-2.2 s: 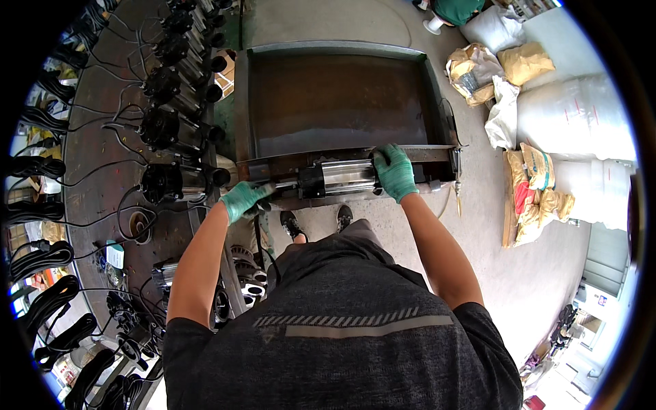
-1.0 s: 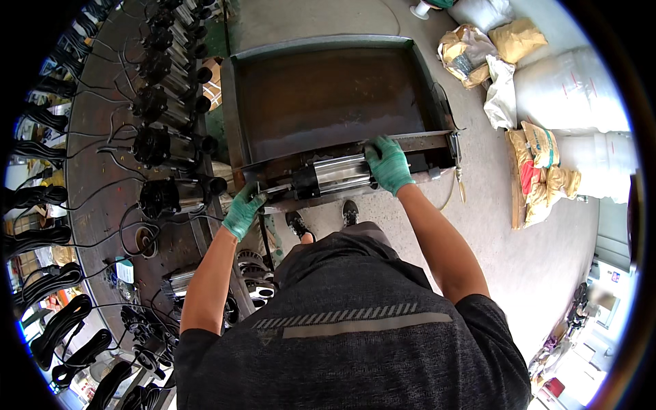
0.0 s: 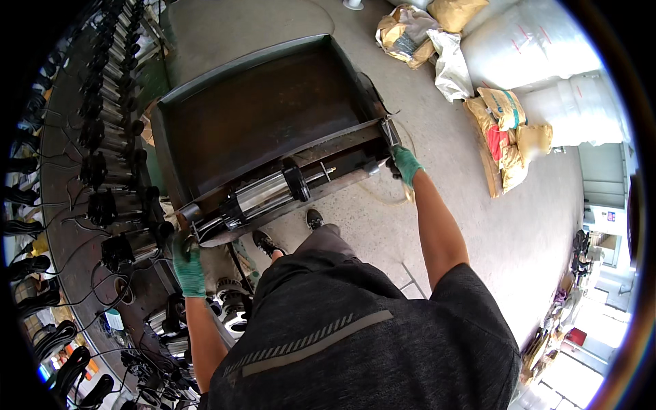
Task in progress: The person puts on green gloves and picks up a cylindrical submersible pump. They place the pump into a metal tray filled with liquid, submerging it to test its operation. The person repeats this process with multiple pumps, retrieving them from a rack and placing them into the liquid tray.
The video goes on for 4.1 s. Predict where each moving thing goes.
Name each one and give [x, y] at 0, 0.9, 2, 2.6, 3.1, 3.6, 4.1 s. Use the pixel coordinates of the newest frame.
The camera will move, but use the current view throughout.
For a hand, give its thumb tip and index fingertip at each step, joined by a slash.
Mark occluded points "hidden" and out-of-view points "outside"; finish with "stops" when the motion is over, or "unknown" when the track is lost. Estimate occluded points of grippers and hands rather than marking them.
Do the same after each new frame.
steel and black submersible pump: [262, 195] [268, 197] [277, 199] [275, 201] [263, 196] stops
air nozzle with yellow hose: [396, 167] [219, 271] [205, 276] [204, 276] [220, 230] [417, 157] [398, 151]
left hand: [196, 242]/[184, 227] [182, 237]/[188, 237] [194, 227]/[198, 229] [194, 228]/[198, 230] [189, 194]/[194, 194] [290, 185]/[289, 176] [193, 254]/[184, 244]
right hand: [390, 151]/[392, 154] [285, 172]/[279, 161] [296, 168]/[284, 165] [292, 168]/[283, 164] [283, 206]/[275, 183] [418, 175]/[420, 171] [397, 157]/[402, 152]

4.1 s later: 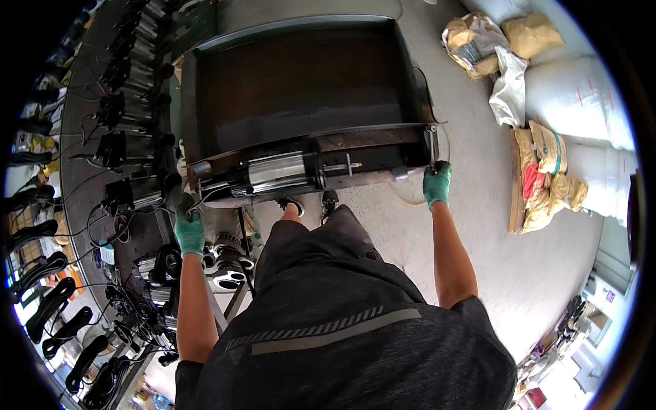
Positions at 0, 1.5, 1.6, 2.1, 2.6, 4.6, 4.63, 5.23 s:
steel and black submersible pump: [275, 172] [311, 103] [306, 106] [289, 108] stops
air nozzle with yellow hose: [433, 161] [415, 172] hidden hidden hidden hidden hidden hidden
metal T-handle rod: [212, 187] [256, 113] [252, 116] [241, 117] stops
left hand: [195, 210]/[189, 198] [227, 138]/[223, 140] [226, 140]/[222, 141] [224, 140]/[219, 137] [220, 138]/[216, 139] stops
right hand: [429, 166]/[436, 162] [334, 89]/[335, 70] [329, 93]/[330, 75] [314, 95]/[317, 83] [389, 101]/[393, 99] [382, 100]/[390, 106] stops

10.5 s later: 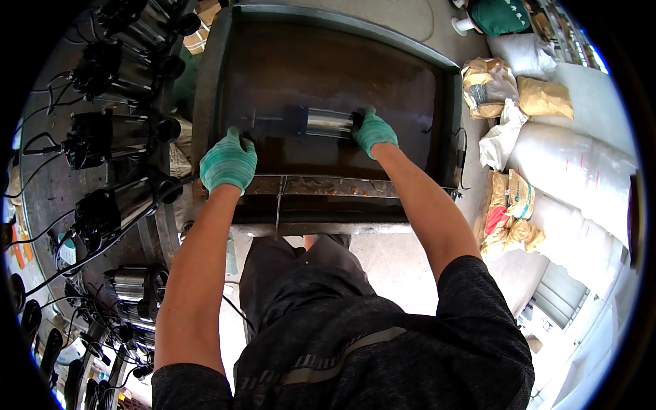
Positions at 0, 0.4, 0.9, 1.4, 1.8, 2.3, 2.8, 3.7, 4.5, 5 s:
steel and black submersible pump: [327, 123] [344, 130] [363, 202] [326, 223] [323, 219] stops
metal T-handle rod: [265, 119] [276, 128] [259, 217] [244, 239] [246, 237] [243, 207] [244, 210] [242, 206] [242, 221] [214, 205]
left hand: [244, 140]/[235, 140] [226, 131]/[222, 123] [115, 229]/[109, 211] [153, 274]/[151, 264] [206, 255]/[192, 236] [221, 217]/[222, 197] [230, 195]/[226, 183] [226, 182]/[232, 188] [226, 201]/[227, 185] [198, 185]/[202, 181]
right hand: [357, 129]/[369, 116] [379, 127]/[392, 105] [420, 190]/[424, 176] [369, 215]/[376, 198] [363, 213]/[372, 191] [364, 203]/[368, 183] [368, 199]/[371, 184] stops

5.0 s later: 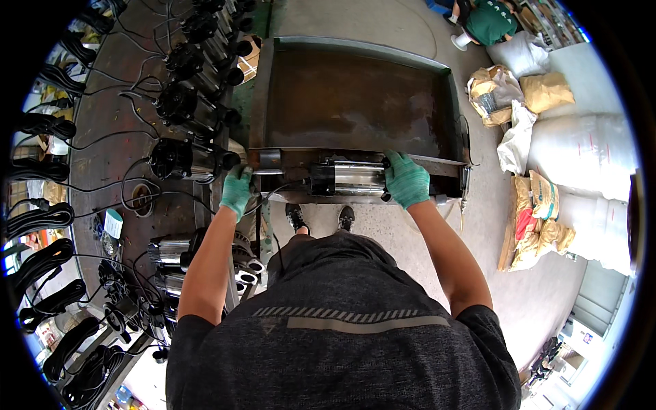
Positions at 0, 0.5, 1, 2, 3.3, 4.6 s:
steel and black submersible pump: [355, 178] [357, 179] [356, 176] [355, 177] [357, 177] [435, 184]
metal T-handle rod with valve tip: hidden hidden [408, 184] [405, 185] [404, 184] [460, 182]
left hand: [250, 168]/[253, 165] [252, 211]/[243, 196] [312, 197]/[301, 163] [313, 193]/[303, 164] [308, 193]/[299, 162] [364, 182]/[357, 157]
right hand: [390, 168]/[390, 154] [390, 163]/[392, 150] [404, 193]/[401, 188] [405, 186]/[401, 182] [404, 188]/[394, 169] [458, 190]/[458, 187]

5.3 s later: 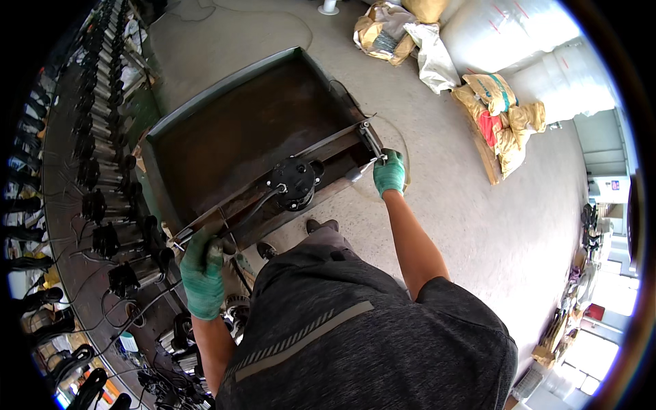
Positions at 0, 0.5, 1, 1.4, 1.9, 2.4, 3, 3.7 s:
steel and black submersible pump: [293, 182] [293, 182] [274, 191] [240, 218] [290, 186] [295, 188] [171, 301] [149, 320]
left hand: [219, 242]/[217, 223] [223, 242]/[221, 222] [185, 251]/[177, 233] [176, 261]/[170, 249] [195, 242]/[186, 223] [212, 240]/[207, 220] [141, 340]/[132, 333] [136, 328]/[129, 322]
right hand: [380, 159]/[384, 150] [337, 163]/[335, 158] [318, 162]/[321, 158] [264, 188]/[269, 174] [324, 166]/[325, 161] [327, 161]/[323, 151] [221, 240]/[215, 237] [161, 300]/[163, 293]

